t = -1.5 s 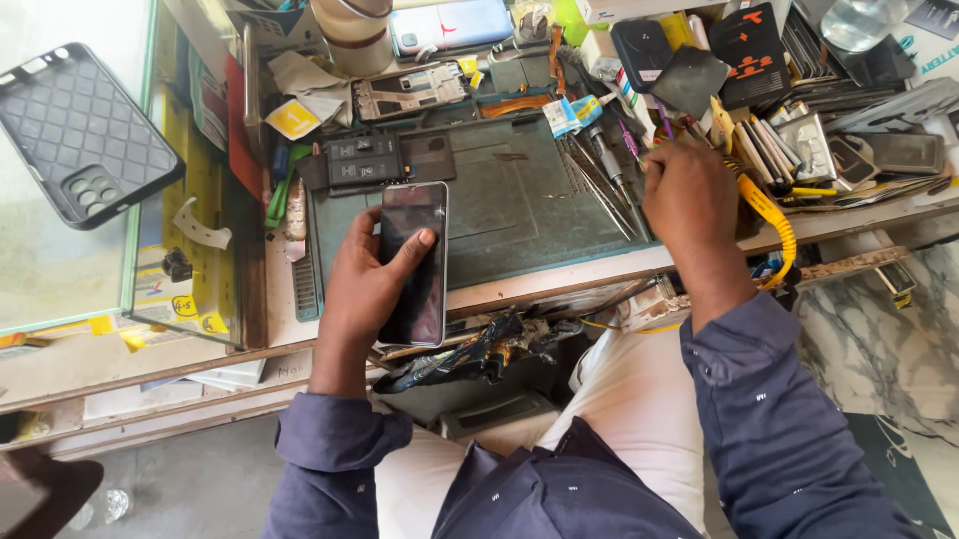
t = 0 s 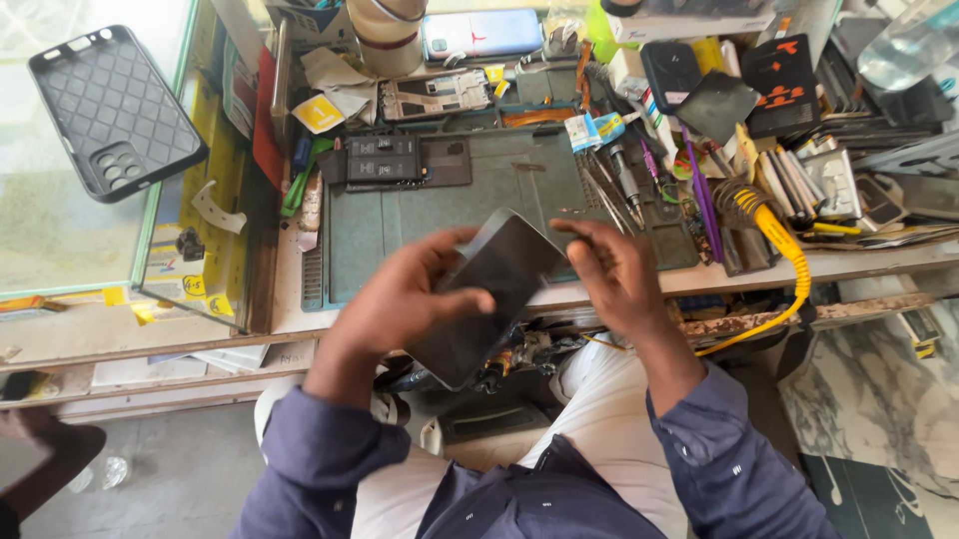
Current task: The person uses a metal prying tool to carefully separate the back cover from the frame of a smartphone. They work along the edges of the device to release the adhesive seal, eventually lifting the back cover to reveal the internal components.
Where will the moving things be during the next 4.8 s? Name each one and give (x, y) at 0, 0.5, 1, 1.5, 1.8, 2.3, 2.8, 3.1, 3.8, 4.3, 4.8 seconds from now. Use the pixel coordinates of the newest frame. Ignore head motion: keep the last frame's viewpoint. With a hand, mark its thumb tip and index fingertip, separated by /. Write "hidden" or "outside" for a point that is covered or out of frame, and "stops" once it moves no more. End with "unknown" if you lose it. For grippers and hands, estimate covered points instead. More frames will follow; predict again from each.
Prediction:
black-screen smartphone with pale blue frame: (487, 299) (494, 271) (474, 253) (463, 255) (462, 256) (458, 255) (453, 256) (451, 257) stops
SIM ejector pin on a braided cord: hidden hidden hidden hidden hidden hidden hidden hidden (643, 401) (514, 398) (753, 395)
left hand: (496, 301)/(493, 229) (488, 286)/(480, 265) (464, 251)/(447, 221) (491, 237)/(441, 224) (485, 235)/(445, 231) (479, 230)/(444, 226) (475, 232)/(445, 231) (469, 234)/(448, 225) (557, 463)/(564, 470) (420, 283)/(453, 296) (519, 295)/(491, 279)
right hand: (565, 245)/(556, 227) (534, 285)/(540, 271) (504, 287)/(541, 269) (589, 329)/(595, 324) (575, 398)/(573, 375) (622, 350)/(649, 314) (598, 367)/(622, 325) (600, 357)/(631, 315) (721, 370)/(742, 339) (601, 483)/(601, 472) (863, 389)/(828, 309)

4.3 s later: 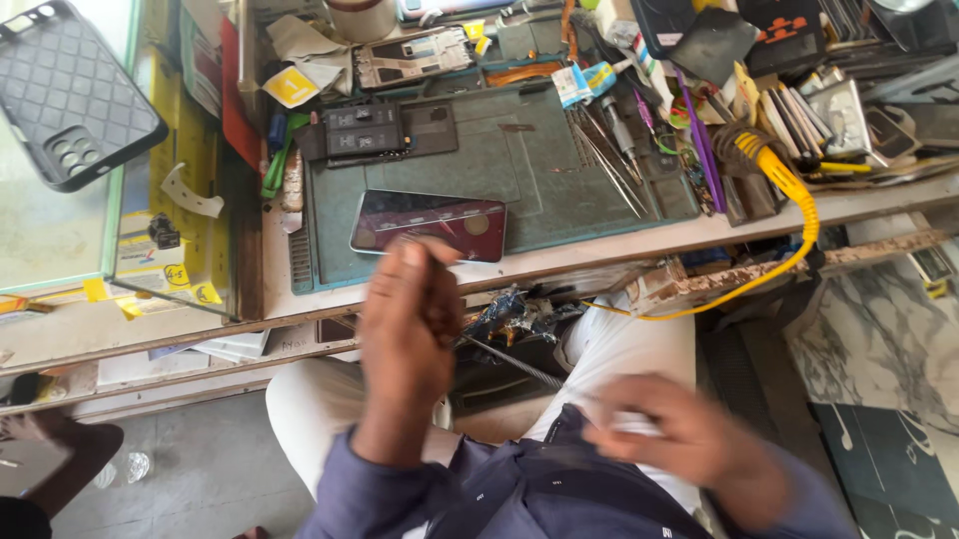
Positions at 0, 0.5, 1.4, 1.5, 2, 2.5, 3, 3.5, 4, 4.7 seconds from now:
black-screen smartphone with pale blue frame: (429, 226) (429, 226) (480, 212) stops
SIM ejector pin on a braided cord: (517, 365) (783, 350) (634, 275) (625, 255) (550, 209) (558, 197) (557, 201) (550, 209) (568, 230) (543, 251)
left hand: (408, 249)/(445, 261) (518, 257)/(487, 241) (517, 288)/(480, 176) (525, 291)/(479, 175) (517, 292)/(486, 182) (522, 289)/(490, 186) (518, 289)/(493, 183) (521, 292)/(494, 183) (520, 291)/(493, 181) (507, 305)/(497, 185)
right hand: (612, 447)/(612, 436) (899, 340)/(862, 253) (595, 281)/(590, 258) (589, 254)/(580, 231) (537, 215)/(527, 217) (544, 225)/(531, 225) (528, 225)/(523, 222) (547, 210)/(538, 215) (539, 174)/(538, 138) (537, 233)/(546, 238)

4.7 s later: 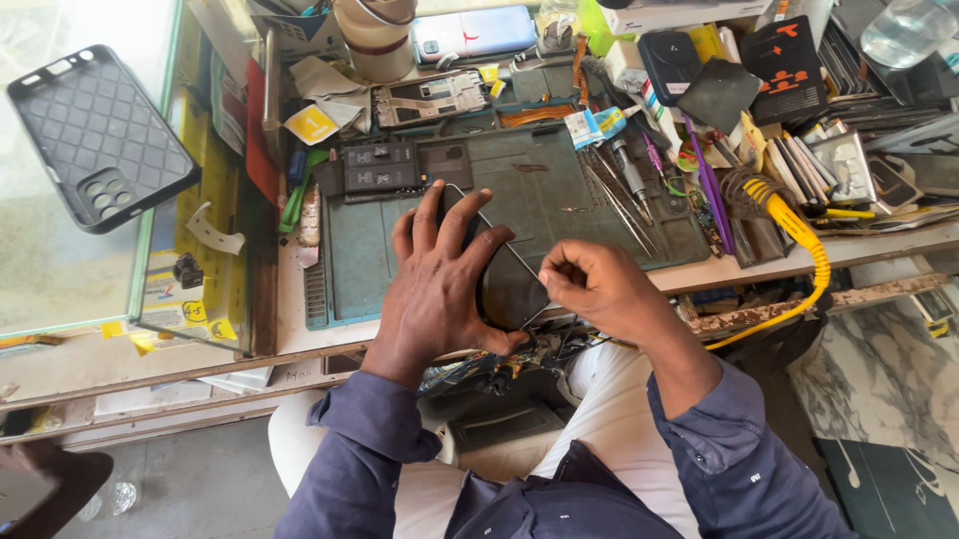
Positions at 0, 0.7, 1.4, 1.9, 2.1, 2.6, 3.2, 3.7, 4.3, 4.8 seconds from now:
small silver SIM tray: hidden hidden (545, 267) (552, 233) (577, 212) (574, 197) stops
SIM ejector pin on a braided cord: (569, 317) (569, 317) (569, 317) (569, 317) (569, 317) (569, 317) (569, 317) (580, 311) (658, 339) (615, 356)
left hand: (515, 351)/(506, 236) (520, 342)/(499, 237) (523, 344)/(496, 237) (523, 345)/(495, 240) (523, 344)/(494, 241) (530, 347)/(494, 239) (533, 347)/(493, 238) (538, 340)/(489, 240) (512, 360)/(495, 235) (528, 349)/(488, 233)
right hand: (543, 279)/(550, 284) (542, 272)/(538, 271) (555, 251)/(550, 254) (569, 227)/(562, 222) (593, 208)/(587, 201) (586, 191)/(583, 183) (591, 216)/(589, 189) (557, 287)/(560, 254) (608, 316)/(611, 314) (580, 351)/(583, 336)

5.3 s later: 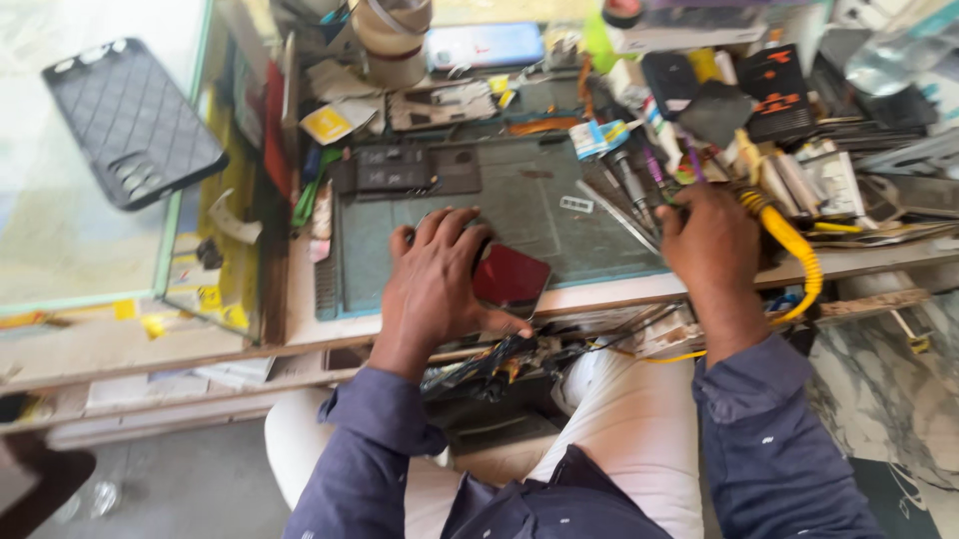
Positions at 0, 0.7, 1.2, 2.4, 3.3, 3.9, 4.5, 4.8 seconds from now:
black-screen smartphone with pale blue frame: (485, 271) (496, 275) (502, 275) (503, 263) (487, 256) stops
flat metal prying tool: hidden hidden hidden (595, 262) (604, 258) (586, 251) (575, 249) (571, 244)
green rubber band: hidden (699, 213) (726, 219) (692, 226) (692, 226) (692, 226) (692, 226) hidden
left hand: (529, 341)/(488, 234) (504, 332)/(501, 225) (512, 331)/(503, 238) (511, 305)/(494, 226) (474, 257)/(449, 241) (471, 257)/(442, 242) stops
right hand: (662, 207)/(680, 200) (698, 213)/(718, 183) (730, 216)/(727, 176) (568, 262)/(588, 255) (580, 261)/(571, 243) (567, 256)/(567, 244) (565, 258)/(565, 246) (562, 252)/(562, 236)

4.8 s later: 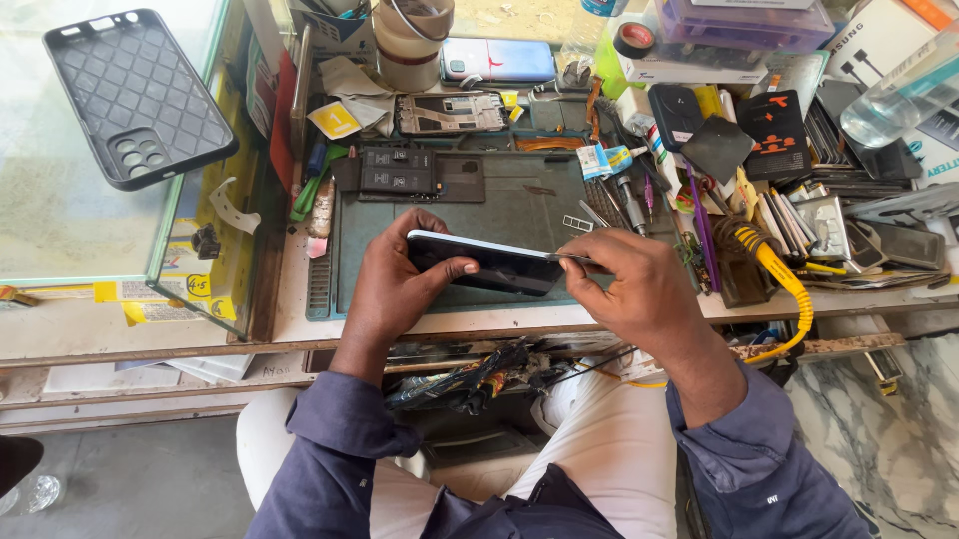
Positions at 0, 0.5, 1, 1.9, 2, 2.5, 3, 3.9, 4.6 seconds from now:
flat metal prying tool: (577, 259) (582, 260) (582, 258) (598, 237) (611, 228) (596, 218) (567, 238) stops
right hand: (567, 266)/(568, 250) (570, 266)/(572, 249) (573, 263)/(575, 247) (590, 245)/(587, 226) (592, 250)/(600, 235) (583, 244)/(587, 227) (558, 253)/(571, 237) (554, 248)/(559, 229) (557, 248)/(558, 233)

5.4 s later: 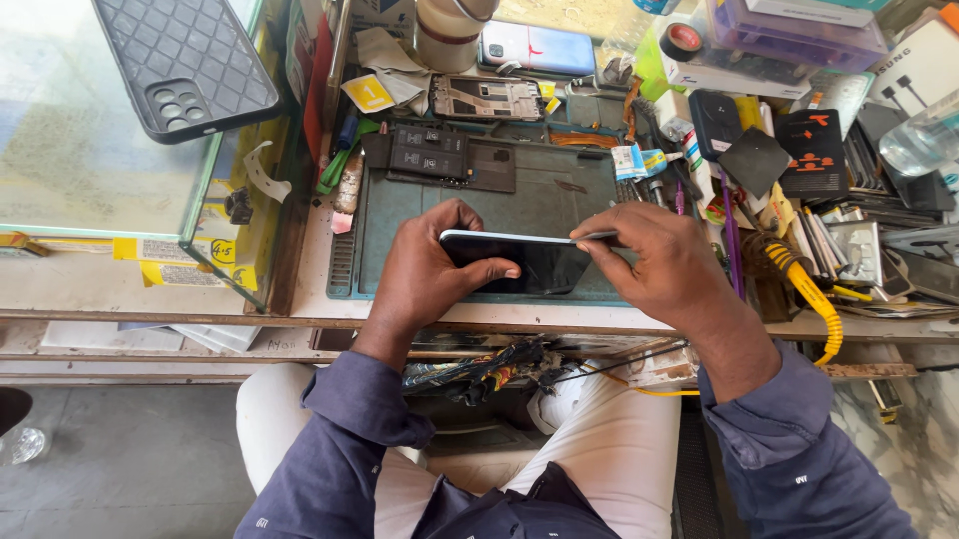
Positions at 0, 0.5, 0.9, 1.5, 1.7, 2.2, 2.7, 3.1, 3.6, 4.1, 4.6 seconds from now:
black-screen smartphone with pale blue frame: (514, 264) (512, 264) (505, 264) (490, 262) (481, 261) (501, 257) (517, 254) (515, 254) (525, 260) (517, 257) (514, 254)
flat metal prying tool: (596, 237) (581, 241) (537, 238) (482, 245) (451, 242) (529, 225) (580, 228) (569, 236) (583, 242) (589, 254) (589, 253)
left hand: (517, 271)/(476, 247) (518, 271)/(475, 246) (514, 272)/(472, 250) (505, 266)/(465, 244) (494, 259)/(470, 241) (507, 258)/(488, 240) (528, 253)/(509, 226) (535, 262)/(500, 226) (540, 262)/(504, 234) (528, 260)/(491, 232) (527, 257)/(488, 228)
right hand: (581, 246)/(582, 235) (578, 251)/(572, 239) (540, 250)/(532, 236) (508, 255)/(491, 236) (484, 248)/(469, 232) (528, 234)/(534, 222) (559, 245)/(560, 226) (546, 240)/(558, 225) (557, 249)/(558, 232) (559, 261)/(563, 243) (559, 259)/(562, 243)

